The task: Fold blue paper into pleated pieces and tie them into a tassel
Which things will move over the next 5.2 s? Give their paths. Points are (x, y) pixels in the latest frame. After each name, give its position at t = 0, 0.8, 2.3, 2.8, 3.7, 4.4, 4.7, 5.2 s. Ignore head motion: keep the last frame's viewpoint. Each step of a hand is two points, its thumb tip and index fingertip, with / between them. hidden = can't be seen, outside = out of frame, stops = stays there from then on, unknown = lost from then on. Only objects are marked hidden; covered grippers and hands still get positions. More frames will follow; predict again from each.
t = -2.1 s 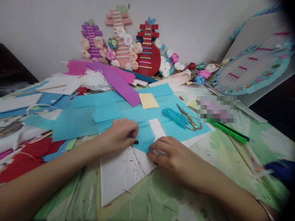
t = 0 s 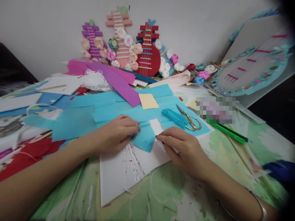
small folded blue paper piece: (144, 138) (148, 138) (147, 137) (148, 143) stops
left hand: (130, 136)/(137, 140) (137, 140)/(142, 144) (140, 145)/(144, 149) (136, 151)/(140, 159) (142, 143)/(144, 145) (143, 144)/(144, 151) stops
right hand: (167, 141)/(156, 139) (160, 144)/(152, 141) (164, 144)/(154, 147) (163, 147)/(156, 153) (162, 146)/(153, 152) (160, 151)/(154, 153) (158, 150)/(152, 153) (156, 151)/(153, 152)

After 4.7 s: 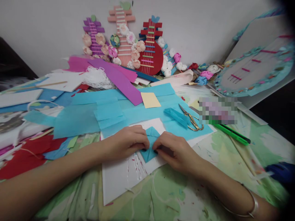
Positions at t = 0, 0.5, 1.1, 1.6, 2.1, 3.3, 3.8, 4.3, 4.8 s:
left hand: (146, 143)/(147, 152) (146, 143)/(147, 152) (146, 142)/(147, 151) (145, 143)/(148, 152) (143, 149)/(151, 157) (139, 146)/(149, 155) (140, 145)/(149, 154) (144, 147)/(149, 149) (140, 146)/(145, 149)
right hand: (161, 150)/(155, 152) (159, 150)/(155, 152) (159, 151)/(156, 152) (158, 151)/(155, 152) (158, 152)/(153, 154) (152, 171)/(145, 167) (155, 173)/(149, 174) (156, 151)/(156, 148) (157, 152)/(154, 151)

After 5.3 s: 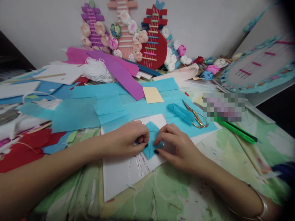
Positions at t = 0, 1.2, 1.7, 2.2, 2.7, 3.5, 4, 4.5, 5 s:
left hand: (141, 143)/(144, 146) (143, 144)/(144, 146) (144, 141)/(146, 141) (148, 145)/(154, 129) (145, 138)/(155, 125) (148, 139)/(151, 129) (150, 148)/(148, 152) (148, 155)/(148, 160) (144, 154)/(153, 162)
right hand: (159, 148)/(156, 147) (157, 152)/(147, 160) (152, 160)/(149, 163) (153, 160)/(149, 162) (156, 155)/(145, 154) (158, 149)/(157, 145) (160, 148)/(160, 150) (160, 147)/(159, 147) (162, 148)/(160, 148)

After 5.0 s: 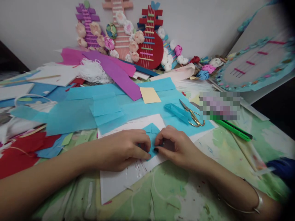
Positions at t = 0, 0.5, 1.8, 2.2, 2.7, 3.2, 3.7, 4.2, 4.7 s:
small folded blue paper piece: (152, 140) (152, 138) (152, 141) (152, 142) (157, 144) (159, 152) (156, 149) (153, 147) (153, 135)
left hand: (142, 155)/(151, 162) (142, 157)/(148, 164) (142, 159)/(149, 167) (138, 159)/(147, 168) (143, 149)/(143, 149) (148, 158)/(145, 164) (146, 163)/(147, 161) (146, 165)/(148, 154) (144, 140)/(145, 143)
right hand: (160, 148)/(158, 148) (156, 151)/(156, 149) (163, 145)/(161, 143) (161, 148)/(162, 146) (175, 133)/(167, 134) (173, 135)/(166, 135) (164, 161)/(158, 148) (164, 157)/(164, 160) (165, 138)/(161, 140)

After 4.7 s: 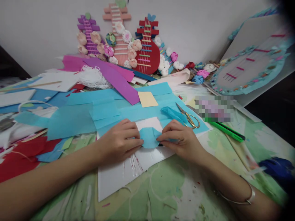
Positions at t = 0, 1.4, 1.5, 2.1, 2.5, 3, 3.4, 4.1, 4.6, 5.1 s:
left hand: (141, 143)/(142, 146) (139, 140)/(139, 143) (139, 140)/(138, 144) (138, 143)/(138, 145) (136, 142)/(138, 144) (137, 141)/(137, 144) (137, 142)/(138, 145) (136, 139)/(138, 143) (137, 140)/(143, 140) (139, 149)/(142, 151)
right hand: (161, 141)/(157, 143) (160, 141)/(162, 144) (160, 140)/(162, 144) (159, 140)/(162, 144) (159, 141)/(161, 145) (159, 143)/(161, 146) (158, 142)/(162, 146) (159, 143)/(161, 147) (159, 143)/(153, 142) (156, 148)/(151, 150)

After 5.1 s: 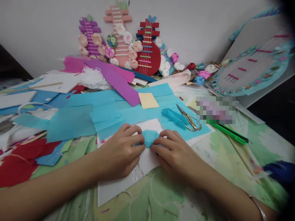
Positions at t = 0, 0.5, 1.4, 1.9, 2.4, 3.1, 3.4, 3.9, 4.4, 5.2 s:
left hand: (140, 151)/(143, 153) (142, 153)/(145, 150) (142, 152)/(144, 148) (137, 151)/(143, 151) (135, 153)/(140, 158) (133, 139)/(145, 142) (137, 143)/(145, 144) (132, 140)/(143, 143) (137, 141)/(146, 142) (145, 148)/(148, 138)
right hand: (157, 151)/(152, 152) (156, 153)/(147, 148) (164, 153)/(162, 158) (165, 153)/(163, 159) (166, 155)/(163, 159) (165, 145)/(159, 144) (162, 148)/(151, 141) (159, 155)/(146, 149) (163, 148)/(152, 141) (162, 139)/(159, 143)

